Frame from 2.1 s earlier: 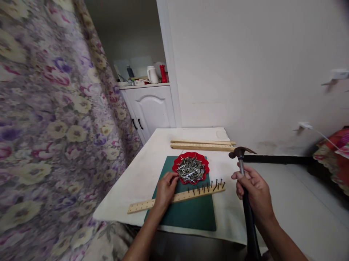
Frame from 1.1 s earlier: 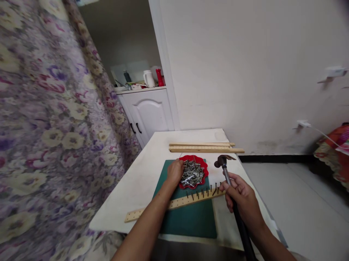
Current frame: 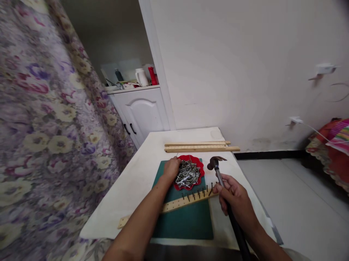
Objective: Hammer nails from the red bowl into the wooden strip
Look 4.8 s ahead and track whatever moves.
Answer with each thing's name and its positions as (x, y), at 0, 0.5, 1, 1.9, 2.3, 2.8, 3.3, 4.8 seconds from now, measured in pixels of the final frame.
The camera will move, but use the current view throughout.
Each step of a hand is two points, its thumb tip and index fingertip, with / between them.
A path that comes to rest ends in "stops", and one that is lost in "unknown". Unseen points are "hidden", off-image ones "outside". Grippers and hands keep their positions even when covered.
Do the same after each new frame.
claw hammer: (227, 203) (226, 204) (226, 205) (224, 211) (223, 210) (220, 211) (220, 211) (201, 227)
metal nail: hidden hidden hidden (169, 212) (177, 210) (179, 207) (181, 200) (183, 204)
left hand: (178, 163)/(179, 165) (176, 166)/(179, 166) (177, 166)/(178, 167) (168, 215)/(170, 219) (177, 210)/(180, 212) (178, 210)/(182, 209) (181, 201)/(185, 203) (182, 203)/(183, 211)
right hand: (217, 184)/(215, 177) (217, 185)/(215, 179) (216, 184)/(215, 179) (212, 191)/(211, 184) (212, 192)/(210, 184) (209, 193)/(208, 186) (210, 194)/(208, 186) (190, 222)/(187, 211)

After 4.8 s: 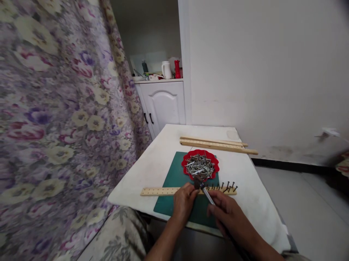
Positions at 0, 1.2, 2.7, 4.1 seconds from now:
claw hammer: (217, 212) (231, 198) (229, 204) (209, 207)
left hand: (196, 190)/(196, 197) (191, 158)/(193, 160) (186, 188)/(190, 190) (193, 186)/(193, 191)
right hand: (208, 206)/(204, 196) (223, 184)/(219, 179) (221, 188)/(218, 182) (201, 200)/(199, 194)

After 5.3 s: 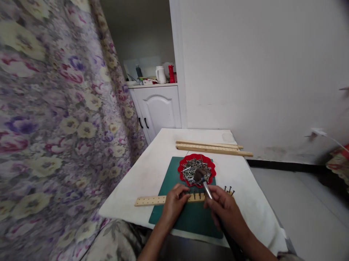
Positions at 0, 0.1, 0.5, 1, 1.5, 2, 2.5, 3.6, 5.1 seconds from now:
claw hammer: (216, 208) (224, 206) (231, 201) (228, 201) (227, 201) (225, 202) (224, 202) (224, 215) (208, 223)
metal nail: hidden hidden hidden hidden hidden hidden (191, 165) (186, 197) (188, 198)
left hand: (189, 195)/(191, 193) (187, 192)/(189, 192) (188, 167)/(191, 167) (192, 164)/(192, 168) (192, 165)/(194, 168) (192, 168)/(192, 171) (191, 167)/(192, 168) (186, 196)/(184, 195) (187, 198)/(188, 199)
right hand: (207, 198)/(204, 190) (215, 190)/(212, 183) (223, 185)/(220, 181) (221, 186)/(217, 182) (219, 187)/(216, 183) (217, 189)/(214, 184) (216, 188)/(213, 183) (212, 198)/(210, 188) (198, 217)/(195, 206)

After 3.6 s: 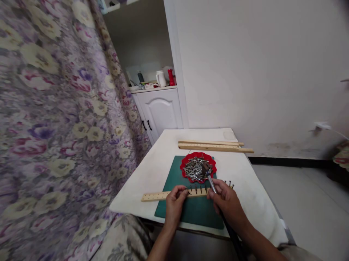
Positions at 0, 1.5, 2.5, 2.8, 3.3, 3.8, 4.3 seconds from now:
claw hammer: (220, 205) (206, 212) (222, 200) (222, 200) (222, 198) (222, 199) (220, 203)
metal nail: hidden hidden hidden hidden (197, 174) (187, 170) (181, 189)
left hand: (187, 190)/(185, 190) (188, 193)/(190, 194) (184, 180)/(187, 180) (195, 176)/(197, 177) (197, 177)/(197, 177) (186, 172)/(188, 171) (178, 190)/(179, 193)
right hand: (209, 189)/(208, 181) (197, 207)/(194, 198) (213, 187)/(211, 181) (212, 187)/(211, 182) (213, 187)/(212, 182) (212, 187)/(210, 182) (210, 191)/(209, 186)

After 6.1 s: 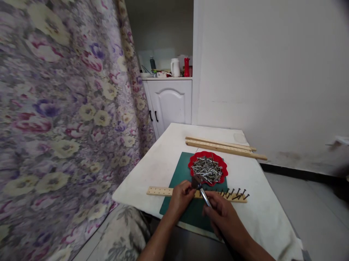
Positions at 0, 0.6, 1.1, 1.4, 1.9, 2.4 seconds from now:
claw hammer: (213, 215) (236, 205) (245, 203) (244, 201) stops
left hand: (193, 191)/(192, 194) (191, 187)/(193, 186) (206, 173)/(209, 175) (207, 174)/(207, 177) (207, 170)/(206, 171) (205, 175)/(210, 177)
right hand: (204, 206)/(201, 196) (228, 190)/(224, 182) (236, 185)/(231, 180) (235, 185)/(231, 179) (233, 185)/(230, 180) (233, 186)/(229, 181)

